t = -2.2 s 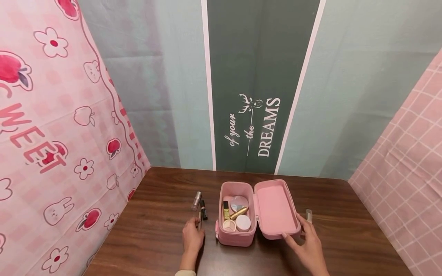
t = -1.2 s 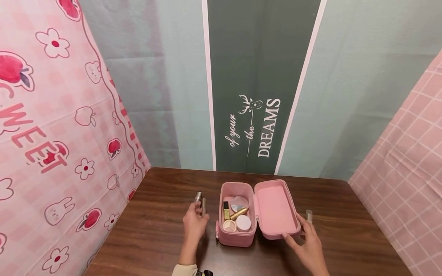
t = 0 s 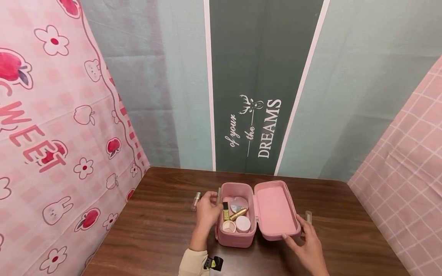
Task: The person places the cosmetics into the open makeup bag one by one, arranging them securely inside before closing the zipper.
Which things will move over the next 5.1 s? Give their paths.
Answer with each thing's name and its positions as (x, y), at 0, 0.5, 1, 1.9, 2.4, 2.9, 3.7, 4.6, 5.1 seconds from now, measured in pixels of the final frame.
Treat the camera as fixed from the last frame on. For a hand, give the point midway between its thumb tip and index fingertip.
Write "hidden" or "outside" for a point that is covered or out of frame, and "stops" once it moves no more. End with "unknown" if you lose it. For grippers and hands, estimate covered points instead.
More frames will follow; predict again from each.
slim brown makeup pencil: (219, 198) (222, 195) (223, 193) (227, 191) (236, 210) (229, 214) (230, 212) stops
left hand: (223, 202) (225, 201) (228, 199) (233, 196) (232, 196) (233, 197) (237, 213) (223, 215) (215, 214)

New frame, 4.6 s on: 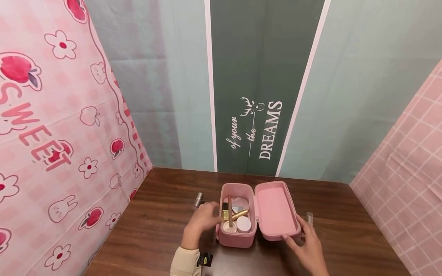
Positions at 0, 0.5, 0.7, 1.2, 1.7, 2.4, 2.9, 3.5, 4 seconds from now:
left hand: (224, 215) (216, 215) (213, 213) (211, 210) (211, 212) (208, 212) (206, 208) (206, 209) (211, 211)

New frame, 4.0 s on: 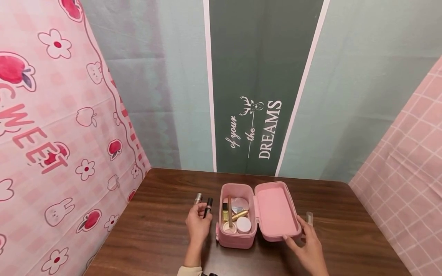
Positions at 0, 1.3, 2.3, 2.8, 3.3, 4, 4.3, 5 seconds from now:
black mascara tube: (208, 208) (223, 198) (223, 196) (226, 214) stops
left hand: (211, 212) (228, 203) (228, 198) (229, 197) (229, 197) (235, 214) (235, 213) (221, 207)

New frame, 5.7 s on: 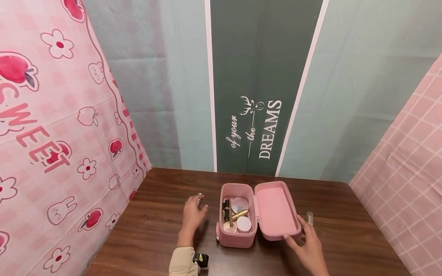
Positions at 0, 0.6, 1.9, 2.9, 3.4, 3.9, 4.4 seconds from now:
pink lip gloss with silver cap: (199, 199) (197, 200) (198, 200) (196, 207) (190, 210) (194, 204) (197, 204)
left hand: (209, 203) (203, 202) (201, 206) (200, 210) (197, 209) (197, 209) (200, 208)

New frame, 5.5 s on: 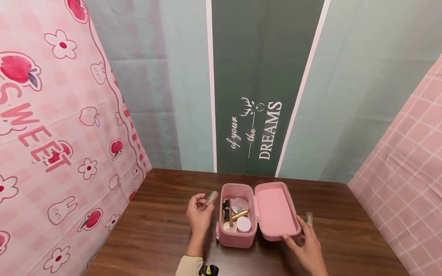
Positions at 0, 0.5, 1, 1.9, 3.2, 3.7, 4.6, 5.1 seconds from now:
slim brown makeup pencil: (231, 212) (231, 212) (231, 212) (231, 212) (231, 212) (231, 212) (227, 215) (226, 225)
black mascara tube: (227, 210) (227, 210) (227, 210) (227, 210) (227, 210) (227, 210) (224, 213) (223, 225)
pink lip gloss with silver cap: (211, 199) (215, 195) (219, 193) (225, 191) (242, 206) (242, 206) (237, 207) (231, 211)
left hand: (211, 202) (215, 199) (222, 198) (231, 192) (233, 200) (226, 198) (220, 206) (215, 218)
right hand: (297, 229) (298, 229) (298, 229) (298, 229) (298, 230) (299, 234) (300, 220) (292, 206)

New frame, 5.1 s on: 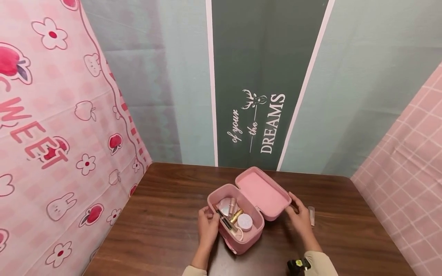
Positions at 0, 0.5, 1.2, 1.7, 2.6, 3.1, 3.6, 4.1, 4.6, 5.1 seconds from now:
pink makeup bag: (248, 209) (247, 208) (247, 208) (247, 207) (238, 209) (237, 209) (237, 208) (234, 207) (229, 213) (229, 214)
slim brown makeup pencil: (227, 222) (226, 222) (226, 220) (226, 220) (232, 234) (232, 234) (232, 234) (232, 234) (241, 238) (242, 238)
black mascara tube: (224, 222) (223, 223) (222, 220) (223, 220) (231, 237) (231, 237) (231, 237) (234, 237) (245, 240) (246, 240)
pink lip gloss with silver cap: (232, 207) (231, 208) (232, 208) (231, 207) (224, 219) (224, 220) (224, 220) (223, 221) (226, 230) (227, 231)
left hand: (216, 214) (215, 215) (214, 203) (213, 204) (213, 234) (211, 227) (212, 214) (212, 218) (220, 240) (220, 238)
right hand: (295, 202) (294, 203) (278, 224) (275, 222) (268, 204) (269, 218) (268, 231) (268, 224) (268, 211) (271, 210)

